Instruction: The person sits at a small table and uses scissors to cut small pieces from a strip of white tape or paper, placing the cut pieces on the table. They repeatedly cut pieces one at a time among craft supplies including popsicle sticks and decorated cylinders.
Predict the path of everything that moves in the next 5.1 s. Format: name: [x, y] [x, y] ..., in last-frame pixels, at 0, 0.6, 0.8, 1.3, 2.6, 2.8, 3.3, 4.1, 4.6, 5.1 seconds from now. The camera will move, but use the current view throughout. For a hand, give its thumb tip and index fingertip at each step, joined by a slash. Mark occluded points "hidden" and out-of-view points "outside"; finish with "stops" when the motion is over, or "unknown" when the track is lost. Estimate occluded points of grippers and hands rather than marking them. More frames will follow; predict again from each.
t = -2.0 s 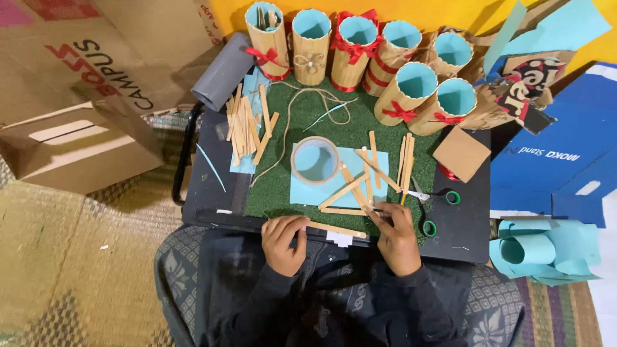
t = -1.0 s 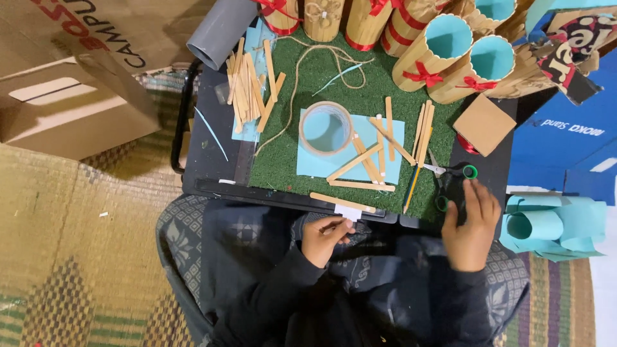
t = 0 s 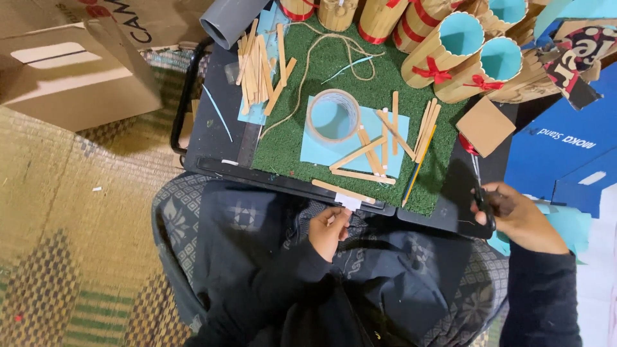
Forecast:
green-and-black scissors: [480, 193] [361, 250] [357, 248] [354, 246] [367, 268] [387, 243] [394, 220] [412, 226] [398, 214] [384, 213]
right hand: [476, 219]/[475, 197] [360, 267]/[351, 251] [352, 260]/[346, 247] [345, 259]/[344, 243] [367, 283]/[354, 268] [387, 260]/[386, 258] [404, 237]/[392, 230] [444, 243]/[412, 244] [411, 227]/[402, 231] [393, 228]/[380, 223]

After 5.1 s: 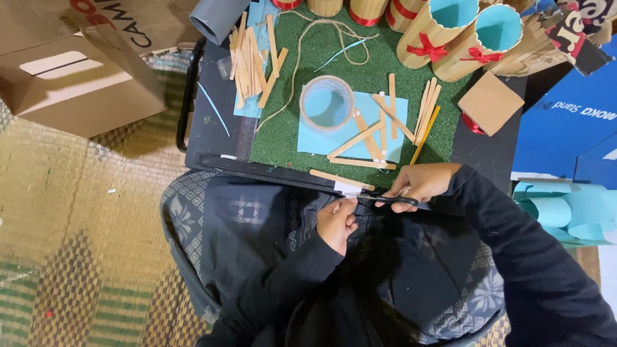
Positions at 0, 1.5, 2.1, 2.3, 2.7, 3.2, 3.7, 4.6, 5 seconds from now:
green-and-black scissors: [384, 200] [379, 219] [390, 190] [398, 175] [340, 169] [329, 162] [335, 163] [412, 170] [423, 175]
wooden popsicle stick: [342, 180] [342, 180] [342, 180] [342, 180] [330, 174] [339, 168] [354, 161] [383, 148] [383, 148]
left hand: [356, 202]/[356, 203] [359, 222]/[361, 221] [335, 210]/[343, 203] [321, 205]/[323, 195] [320, 173]/[315, 159] [317, 170]/[314, 165] [309, 166]/[308, 165] [331, 182]/[333, 185] [314, 181]/[310, 194]
right hand: [391, 214]/[381, 210] [365, 229]/[367, 210] [371, 201]/[376, 188] [383, 182]/[389, 166] [332, 182]/[336, 165] [327, 176]/[328, 156] [335, 179]/[337, 157] [392, 177]/[414, 163] [403, 183]/[423, 158]

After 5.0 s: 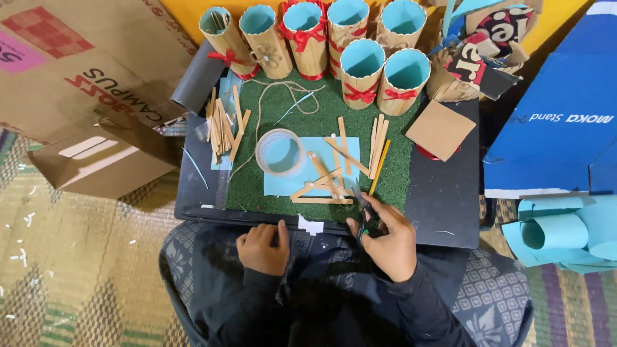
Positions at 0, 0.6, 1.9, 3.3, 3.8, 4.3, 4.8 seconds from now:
green-and-black scissors: [365, 210] [360, 212] [345, 208] [356, 239] [375, 231] [431, 186] [367, 205]
white tape strip: [310, 226] [313, 227] [313, 225] [315, 254] [328, 251] [317, 233] [315, 231]
left hand: [282, 222]/[280, 235] [303, 221]/[303, 231] [311, 219]/[308, 216] [315, 242]/[315, 245] [332, 236]/[326, 243] [325, 232]/[310, 233] [323, 237]/[316, 226]
right hand: [348, 219]/[363, 194] [346, 224]/[363, 199] [348, 240]/[344, 198] [331, 247]/[340, 222] [348, 243]/[355, 219] [417, 196]/[438, 184] [361, 217]/[380, 185]

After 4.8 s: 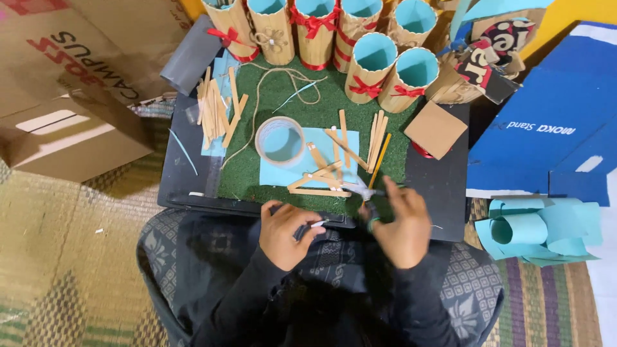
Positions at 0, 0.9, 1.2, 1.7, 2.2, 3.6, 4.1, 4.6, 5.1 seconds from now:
green-and-black scissors: [368, 200] [311, 227] [304, 225] [298, 258] hidden [326, 242] [321, 207] [314, 209] hidden
white tape strip: [317, 225] [302, 235] [300, 234] [308, 254] hidden [349, 213] [334, 174] [322, 188] [331, 191]
left hand: [326, 230]/[319, 219] [303, 230]/[301, 223] [298, 227]/[295, 221] [304, 251]/[312, 247] [330, 284]/[341, 259] [330, 228]/[323, 182] [326, 195]/[317, 164] [325, 196]/[319, 173] [328, 198]/[327, 185]
right hand: [361, 211]/[384, 179] [315, 259]/[310, 208] [300, 267]/[292, 262] [310, 259]/[312, 242] [340, 270]/[343, 270] [348, 214]/[360, 191] [331, 179]/[334, 149] [326, 185]/[329, 193] [337, 189]/[336, 188]

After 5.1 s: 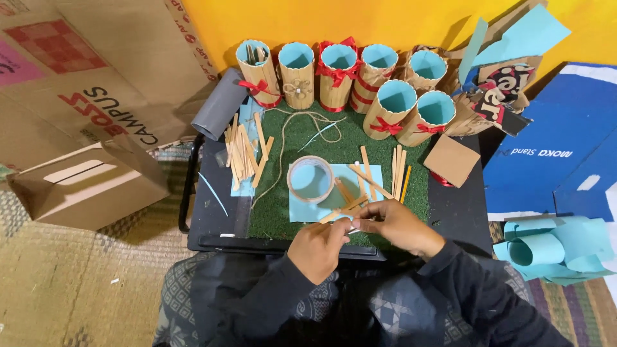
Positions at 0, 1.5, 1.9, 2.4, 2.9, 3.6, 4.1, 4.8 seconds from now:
green-and-black scissors: hidden hidden hidden hidden hidden [336, 245] [346, 246] [351, 261]
white tape strip: [351, 227] [364, 252] [371, 243] [368, 234] [358, 226] [358, 228] [357, 227] [348, 219]
left hand: [351, 235]/[351, 223] [327, 248]/[333, 244] [334, 247]/[333, 238] [343, 240]/[345, 227] [340, 236]/[345, 232] [341, 237]/[340, 235] [338, 236]/[338, 231] [340, 232]/[340, 229]
right hand: [355, 226]/[353, 224] [378, 259]/[385, 262] [362, 254]/[369, 250] [370, 244]/[369, 246] [360, 235]/[359, 240] [361, 236]/[357, 242] [363, 236]/[362, 242] [350, 237]/[353, 226]

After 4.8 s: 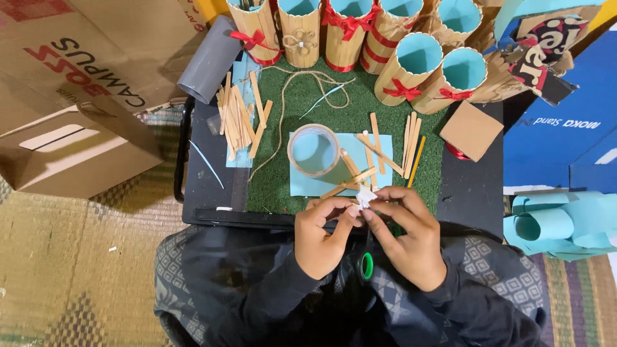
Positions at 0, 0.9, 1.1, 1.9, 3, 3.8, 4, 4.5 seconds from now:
green-and-black scissors: [367, 246] [392, 242] [400, 241] [430, 226] [365, 248] [372, 269] [366, 270] [370, 236]
white tape strip: [365, 198] [370, 196] [372, 196] [417, 180] [346, 210] [329, 261] [331, 267] [379, 206]
left hand: [356, 213]/[356, 209] [354, 213]/[353, 208] [354, 214]/[354, 210] [324, 220]/[327, 212] [345, 223]/[340, 222] [341, 296]/[345, 254] [328, 261]/[330, 261] [357, 262]/[356, 266]
right hand: [366, 218]/[371, 206] [424, 259]/[371, 196] [451, 242]/[378, 196] [469, 232]/[420, 199] [387, 244]/[365, 241] [373, 284]/[365, 269] [366, 283]/[362, 266] [389, 249]/[383, 232]

